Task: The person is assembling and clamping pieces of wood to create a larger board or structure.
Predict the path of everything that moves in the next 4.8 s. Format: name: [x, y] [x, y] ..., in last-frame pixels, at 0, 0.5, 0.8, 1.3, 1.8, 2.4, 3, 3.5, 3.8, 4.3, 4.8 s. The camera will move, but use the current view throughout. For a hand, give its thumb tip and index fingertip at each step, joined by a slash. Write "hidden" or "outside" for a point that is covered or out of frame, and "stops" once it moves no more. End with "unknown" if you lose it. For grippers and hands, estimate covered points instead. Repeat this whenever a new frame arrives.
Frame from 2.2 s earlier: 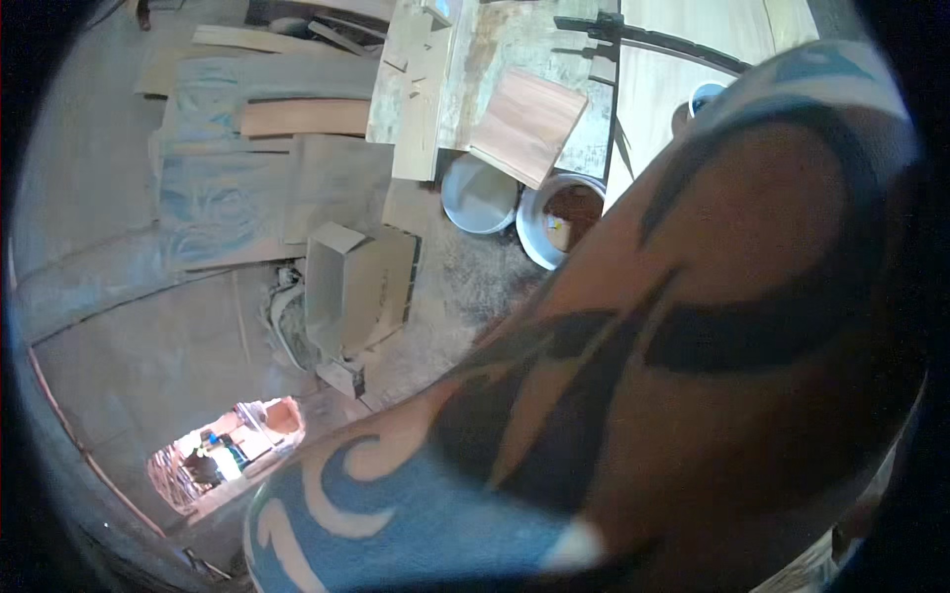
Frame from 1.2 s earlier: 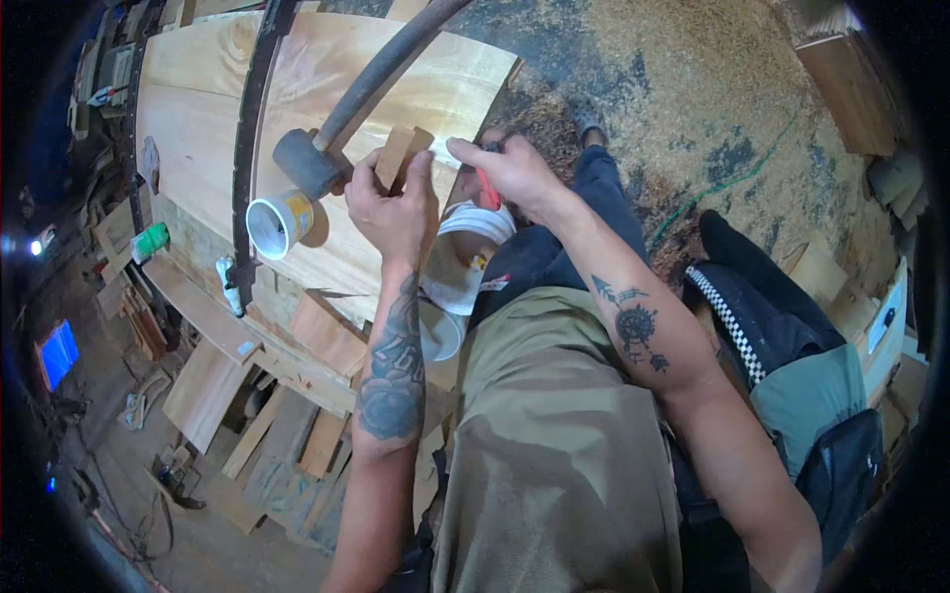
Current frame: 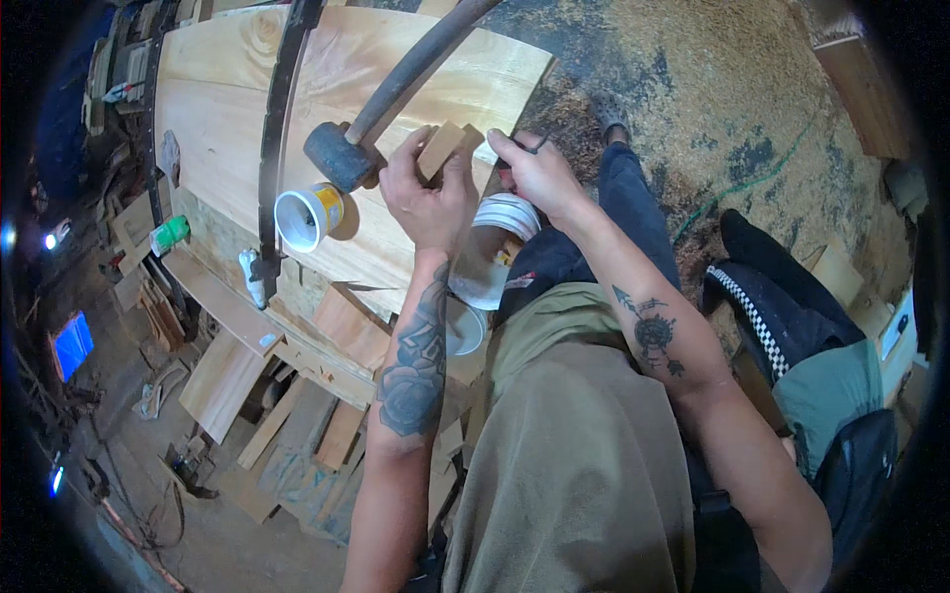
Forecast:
red C-clamp: [528, 196] [545, 209] [555, 217] [621, 205] [621, 231] [603, 221] [658, 219] [508, 292] [446, 410] [522, 329] [522, 335]
yellowish wooden block: [447, 150] [448, 137] [459, 142] [541, 176] hidden hidden hidden [372, 301] [335, 361] [342, 361] [382, 327]
left hand: [463, 150]/[435, 136] [446, 153]/[428, 133] [458, 158]/[442, 147] [535, 186]/[529, 174] [520, 163]/[513, 144] [534, 155]/[554, 140] [554, 196]/[585, 196] [387, 313]/[410, 294] [334, 364]/[376, 360] [337, 391]/[410, 360] [392, 339]/[441, 328]
right hand: [493, 133]/[497, 154] [503, 149]/[499, 165] [564, 146]/[551, 163] [645, 131]/[627, 144] [634, 166]/[626, 169] [603, 136]/[601, 155] [667, 109]/[660, 141] [805, 138]/[619, 121] [605, 411]/[592, 434] [651, 220]/[641, 215] [657, 237]/[662, 227]

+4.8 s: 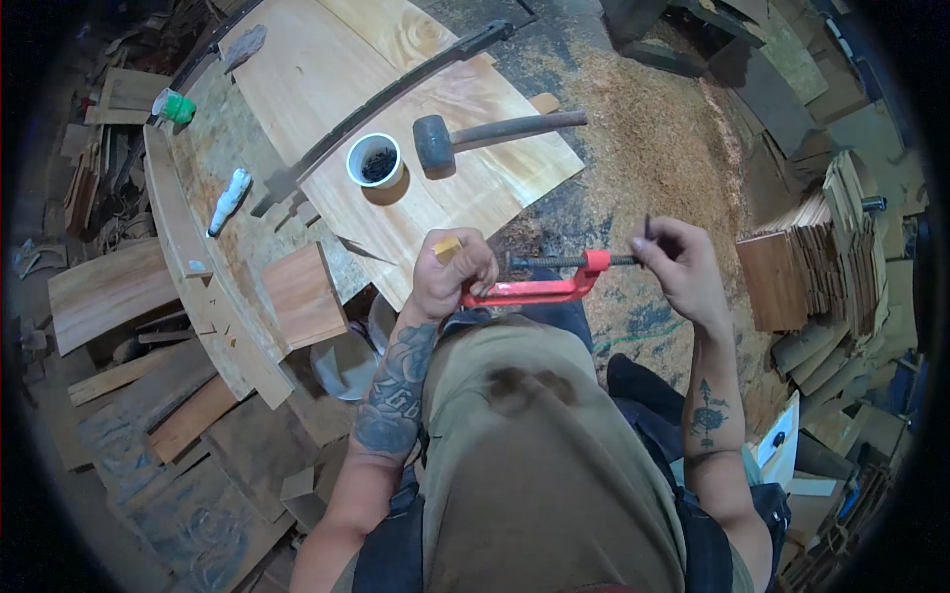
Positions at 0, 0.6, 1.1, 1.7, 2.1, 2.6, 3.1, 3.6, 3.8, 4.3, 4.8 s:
red C-clamp: [546, 286] [572, 290] [582, 269] [573, 291] [605, 267] [597, 336] [591, 277] [531, 298] [528, 266] [534, 282] [559, 280]
yellowish wooden block: [447, 248] [491, 231] [525, 229] [513, 274] [467, 273] [535, 278] [467, 295] [422, 299] [416, 279] [430, 247] [442, 255]
left hand: [473, 247]/[478, 275] [526, 219]/[522, 265] [564, 215]/[558, 262] [559, 260]/[559, 297] [498, 272]/[515, 301] [583, 322]/[571, 318] [523, 327]/[505, 319] [469, 324]/[460, 319] [465, 290]/[456, 293] [474, 260]/[465, 276] [478, 256]/[477, 286]
right hand: [634, 247]/[634, 249] [663, 207]/[626, 233] [658, 258]/[656, 244] [588, 279]/[583, 262] [700, 282]/[705, 263] [697, 191]/[660, 207] [671, 254]/[647, 289] [680, 301]/[651, 304] [627, 315]/[610, 317] [628, 294]/[617, 286] [662, 219]/[616, 266]

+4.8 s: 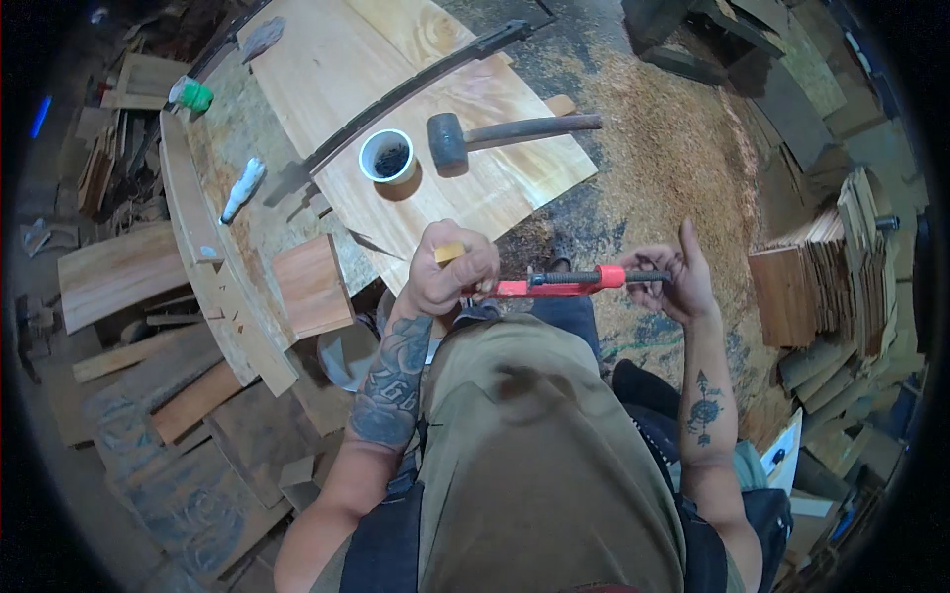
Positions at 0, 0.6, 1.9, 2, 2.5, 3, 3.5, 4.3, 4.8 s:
red C-clamp: [566, 283] [587, 282] [560, 257] [560, 262] [545, 241] [519, 288] [507, 304] [604, 275] [610, 291]
yellowish wooden block: [448, 252] [478, 259] [445, 251] [449, 251] [401, 260] [359, 302] hidden hidden hidden
left hand: [484, 255]/[482, 285] [521, 268]/[510, 287] [477, 249]/[479, 278] [481, 251]/[483, 278] [456, 226]/[472, 258] [416, 259]/[435, 290] [415, 249]/[426, 287] [204, 344]/[198, 326] [204, 337]/[199, 347]
right hand: [673, 227]/[624, 273] [697, 249]/[640, 284] [671, 264]/[622, 277] [666, 232]/[620, 259] [667, 257]/[665, 241] [610, 248]/[573, 218] [599, 266]/[580, 235] [676, 259]/[663, 246] [667, 280]/[655, 266]

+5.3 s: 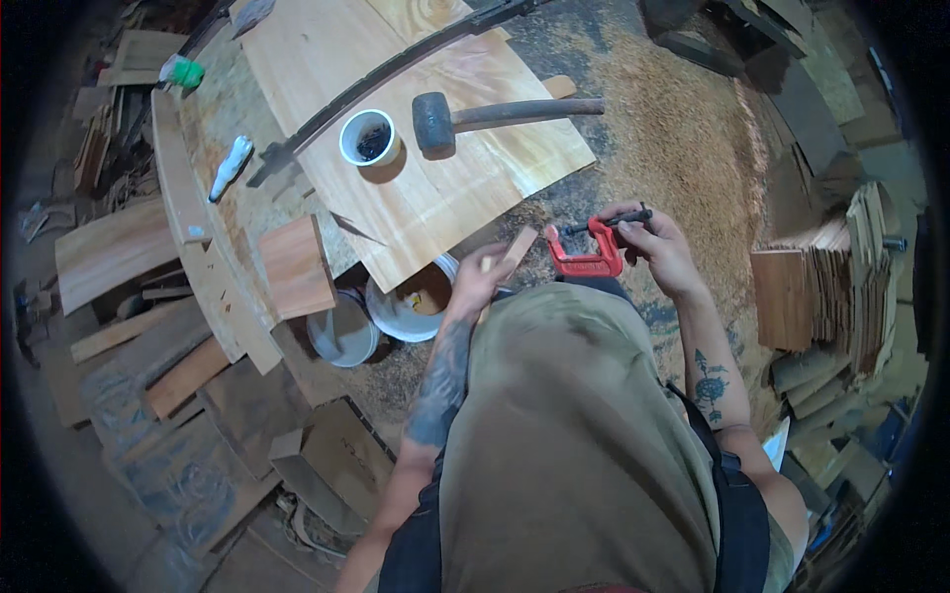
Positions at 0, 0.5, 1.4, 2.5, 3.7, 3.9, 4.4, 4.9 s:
red C-clamp: [591, 256] [565, 232] [597, 268] [569, 245] [530, 205] [536, 218] [559, 233] [576, 243]
yellowish wooden block: [487, 267] [513, 257] [512, 276] [378, 219] stops
pinkish wooden block: [520, 248] [524, 251] [532, 258] [408, 203] stops
left hand: [513, 266]/[506, 255] [511, 216]/[516, 211] [539, 254]/[542, 257] [481, 155]/[509, 173] [439, 129]/[460, 142] [432, 132]/[463, 146] [462, 147]/[478, 159] [468, 143]/[489, 156]
right hand: [621, 231]/[604, 221] [585, 203]/[568, 197] [657, 226]/[640, 216] [642, 241]/[651, 200] [689, 237]/[641, 242] [705, 217]/[633, 216] [663, 282]/[650, 266] [717, 264]/[681, 249]

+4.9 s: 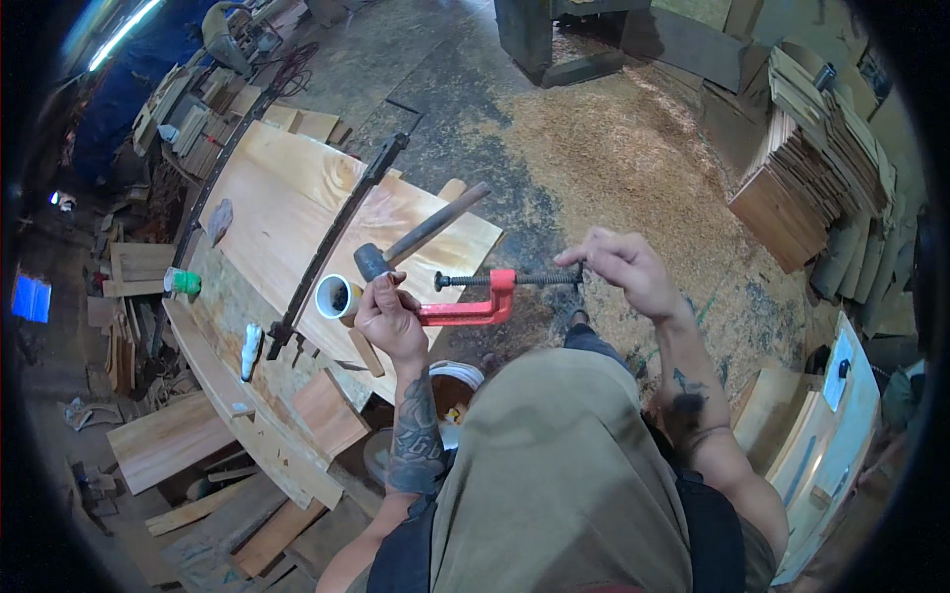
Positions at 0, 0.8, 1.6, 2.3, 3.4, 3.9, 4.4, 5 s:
red C-clamp: [473, 305] [481, 298] [486, 297] [488, 292] [486, 310] [484, 302] [480, 305] [493, 299]
left hand: [375, 277]/[400, 277] [385, 268]/[411, 271] [387, 263]/[412, 263] [403, 262]/[423, 267] [401, 275]/[424, 280] [395, 278]/[417, 281] [396, 281]/[421, 280] [407, 293]/[434, 292]
right hand: [593, 252]/[562, 261] [636, 210]/[572, 269] [602, 294]/[573, 249] [604, 275]/[588, 290] [613, 294]/[586, 270] [585, 285]/[576, 274] [577, 238]/[569, 241] [505, 272]/[496, 269]

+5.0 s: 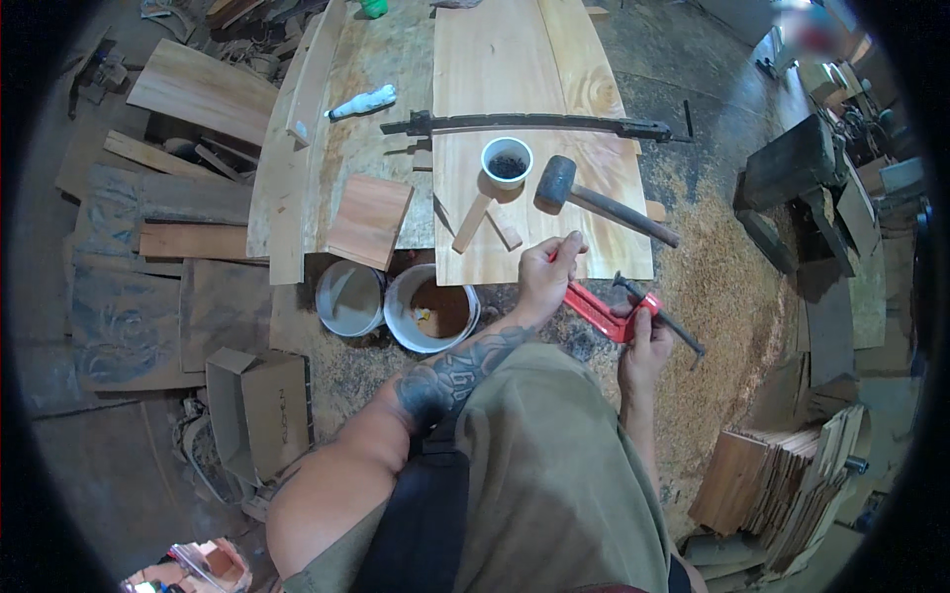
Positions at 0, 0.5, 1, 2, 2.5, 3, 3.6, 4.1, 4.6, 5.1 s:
red C-clamp: [610, 314] [615, 342] [623, 353] [636, 360] [635, 359] [603, 310] [595, 288] [592, 289] [599, 289] [591, 285]
yellowish wooden block: [471, 224] [475, 210] [488, 203] [558, 315] [577, 286] hidden hidden hidden hidden hidden
left hand: [570, 235]/[579, 255] [482, 202]/[477, 192] [490, 200]/[481, 197] [532, 305]/[539, 288] [551, 289]/[554, 280] [566, 283]/[571, 272] [570, 281]/[576, 278] [574, 282]/[580, 276] [584, 285]/[581, 279] [569, 279]/[567, 274]
right hand: [639, 311]/[631, 298] [653, 341]/[649, 334] [648, 349]/[645, 343] [672, 353]/[667, 350] [663, 345]/[662, 342] [616, 293]/[619, 296] [605, 266]/[612, 276] [599, 269]/[606, 274] [604, 264]/[614, 273] [595, 259]/[606, 270]

